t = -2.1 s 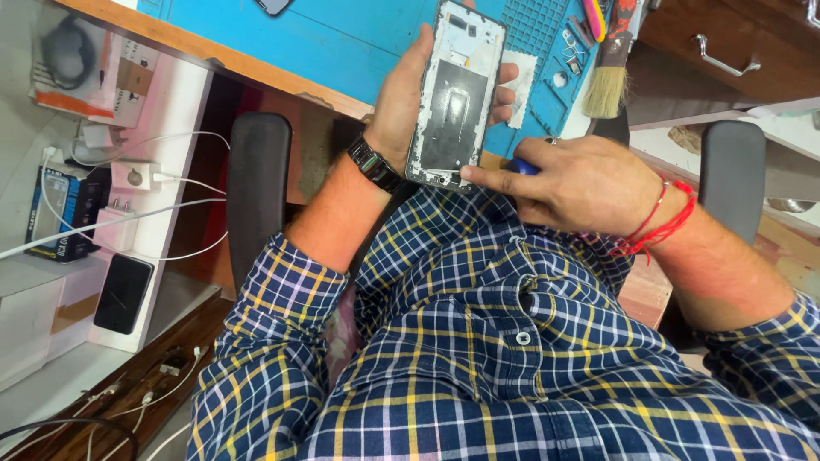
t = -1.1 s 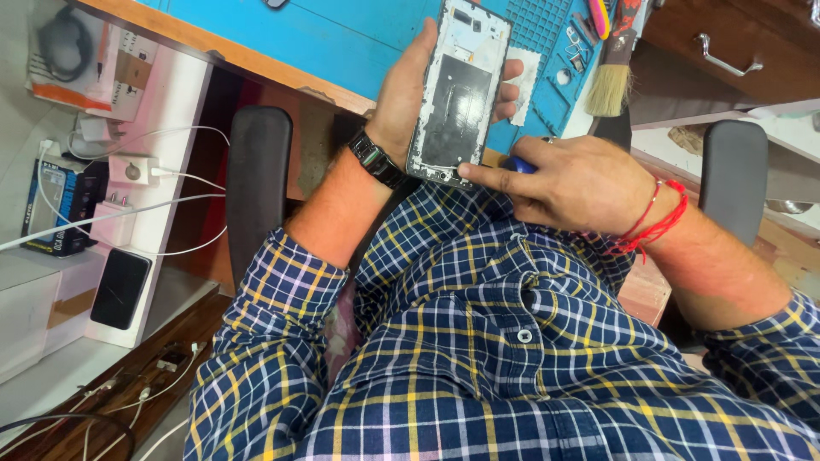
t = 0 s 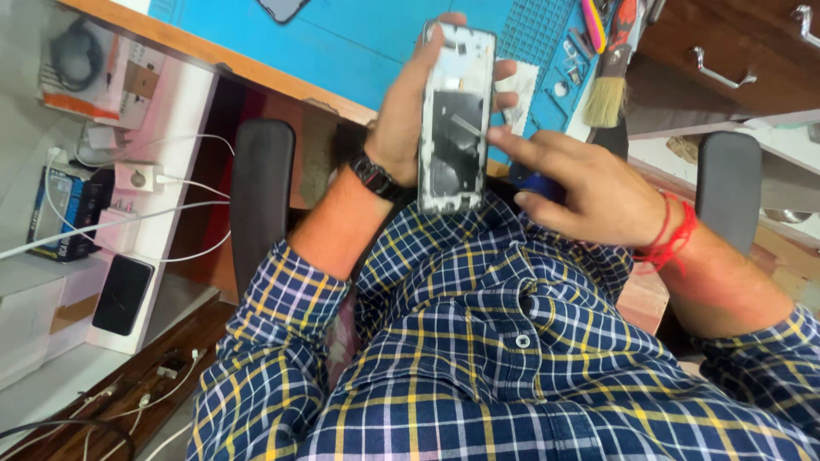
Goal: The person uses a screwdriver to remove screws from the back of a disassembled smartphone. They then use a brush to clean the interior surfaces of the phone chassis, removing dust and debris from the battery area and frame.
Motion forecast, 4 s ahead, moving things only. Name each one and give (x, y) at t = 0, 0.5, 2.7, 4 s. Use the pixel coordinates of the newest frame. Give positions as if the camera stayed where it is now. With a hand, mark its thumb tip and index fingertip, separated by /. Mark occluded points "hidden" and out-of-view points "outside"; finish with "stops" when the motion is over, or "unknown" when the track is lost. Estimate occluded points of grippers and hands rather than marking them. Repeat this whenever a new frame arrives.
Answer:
smartphone chassis: (456, 118) (472, 120) (438, 180) (437, 186)
blue electric screwdriver: (534, 183) (561, 202) hidden hidden
left hand: (430, 34)/(478, 27) (497, 78)/(502, 62) (468, 187)/(476, 190) (470, 171)/(482, 175)
right hand: (526, 200)/(491, 130) (544, 197)/(525, 115) outside outside

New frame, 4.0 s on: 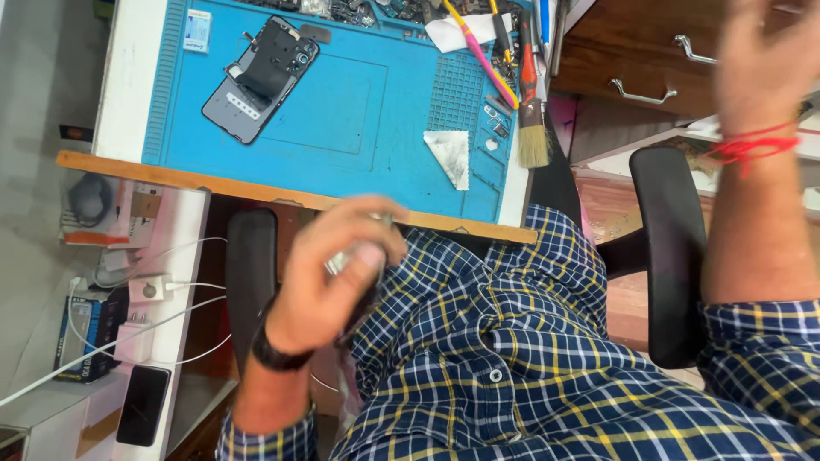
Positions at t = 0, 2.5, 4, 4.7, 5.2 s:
smartphone chassis: (356, 271) (312, 225) stops
red-handled paintbrush: (530, 109) (381, 48) (481, 97) (493, 28) (472, 52)
small white cleaning cloth: (451, 154) (398, 56) (401, 47) stops
left hand: (377, 254)/(395, 250) (219, 174)/(274, 157) stops
right hand: (720, 9)/(710, 0) (394, 38)/(395, 43) (460, 80)/(462, 88) (512, 10)/(506, 14) (472, 22)/(471, 31)

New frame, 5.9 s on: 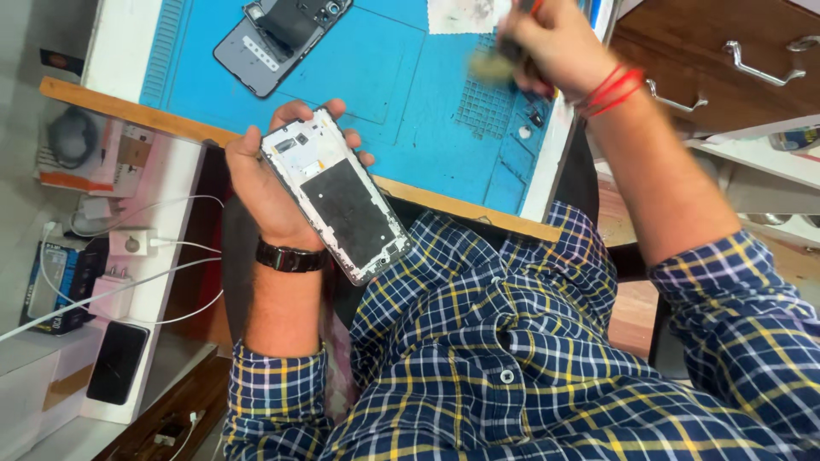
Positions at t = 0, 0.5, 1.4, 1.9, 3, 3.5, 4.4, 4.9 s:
smartphone chassis: (336, 196) (331, 197) (328, 194) (325, 194) (301, 188) (280, 176) (275, 178) (273, 177)
red-handled paintbrush: (512, 49) (542, 45) (543, 41) (512, 79) (454, 128) (446, 126) (520, 145) (582, 134)
left hand: (247, 127)/(308, 116) (242, 128)/(303, 117) (234, 127)/(294, 113) (228, 128)/(289, 114) (190, 136)/(246, 115) (160, 148)/(204, 123) (157, 144)/(205, 119) (154, 143)/(207, 120)
right hand: (510, 20)/(511, 38) (547, 8)/(542, 37) (530, 29)/(528, 33) (496, 77)/(499, 91) (433, 156)/(444, 152) (439, 157)/(446, 150) (495, 145)/(524, 162) (560, 139)/(566, 148)

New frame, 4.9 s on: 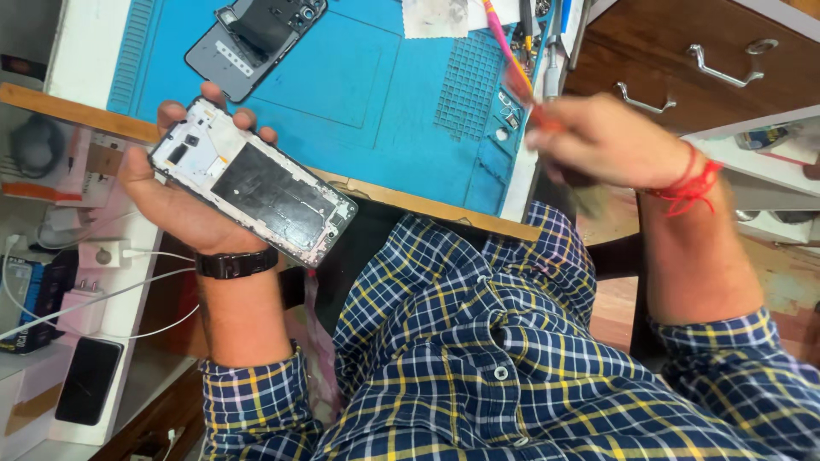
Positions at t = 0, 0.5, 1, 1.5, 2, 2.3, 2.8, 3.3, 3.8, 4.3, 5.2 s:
red-handled paintbrush: (553, 138) (482, 146) (481, 134) (424, 91) (492, 153) (636, 90) (595, 144) (596, 166) (635, 124) (540, 85) (491, 121)
left hand: (128, 147)/(184, 124) (131, 152)/(187, 130) (129, 147)/(187, 131) (131, 147)/(186, 137) (105, 157)/(159, 136) (118, 148)/(170, 123) (128, 144)/(177, 122) (128, 143)/(180, 129) (132, 148)/(182, 128) (132, 152)/(185, 129) (137, 146)/(190, 130)
right hand: (533, 143)/(539, 152) (442, 159)/(457, 161) (464, 149)/(466, 154) (423, 107)/(410, 90) (478, 190)/(483, 194) (650, 55)/(640, 63) (579, 151)/(575, 149) (582, 147)/(578, 160) (625, 116)/(611, 129) (520, 91)/(512, 94) (467, 115)/(463, 124)

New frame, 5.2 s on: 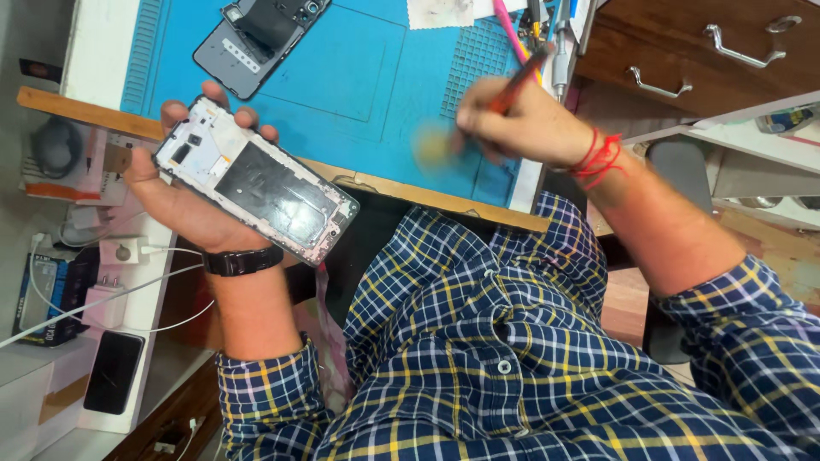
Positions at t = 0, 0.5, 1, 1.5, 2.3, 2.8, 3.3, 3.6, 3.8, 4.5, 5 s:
smartphone chassis: (256, 181) (256, 182) (255, 181) (347, 170) (424, 182) stops
red-handled paintbrush: (487, 113) (522, 139) (550, 111) (596, 114) (522, 161) (484, 150) (521, 150) (446, 151) (443, 142) (444, 144) (468, 201)
left hand: (135, 147)/(187, 130) (132, 149)/(181, 134) (136, 152)/(183, 132) (246, 109)/(316, 96) (360, 100)/(436, 82) (361, 101)/(441, 105) (353, 100)/(426, 88) (361, 101)/(427, 90) (359, 103)/(425, 91) (357, 106)/(425, 97) (353, 105)/(430, 91)
right hand: (463, 107)/(459, 116) (511, 177)/(538, 159) (525, 115)/(526, 112) (588, 131)/(584, 94) (503, 181)/(487, 163) (453, 156)/(449, 138) (490, 154)/(487, 154) (419, 157)/(434, 138) (419, 154)/(432, 147) (420, 158)/(437, 151) (456, 213)/(440, 210)

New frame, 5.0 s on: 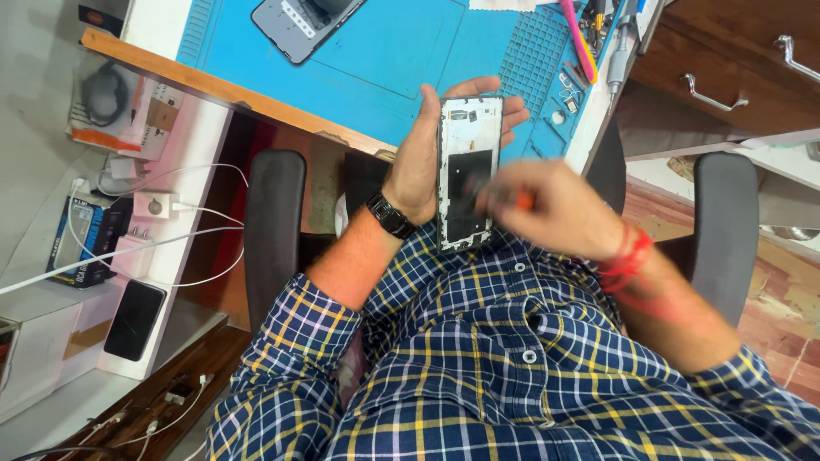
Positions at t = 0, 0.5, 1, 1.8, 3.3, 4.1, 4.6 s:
red-handled paintbrush: (515, 199) (498, 198) (466, 196) (478, 262) (455, 224) (450, 232) (458, 251)
left hand: (418, 84)/(496, 80) (416, 82)/(493, 79) (413, 83)/(488, 74) (415, 80)/(488, 75) (409, 86)/(476, 66) stops
right hand: (501, 209)/(485, 203) (480, 201)/(472, 177) (458, 188)/(448, 172) (472, 268)/(454, 246) (463, 213)/(443, 185) (455, 220)/(445, 187) (451, 248)/(441, 215)

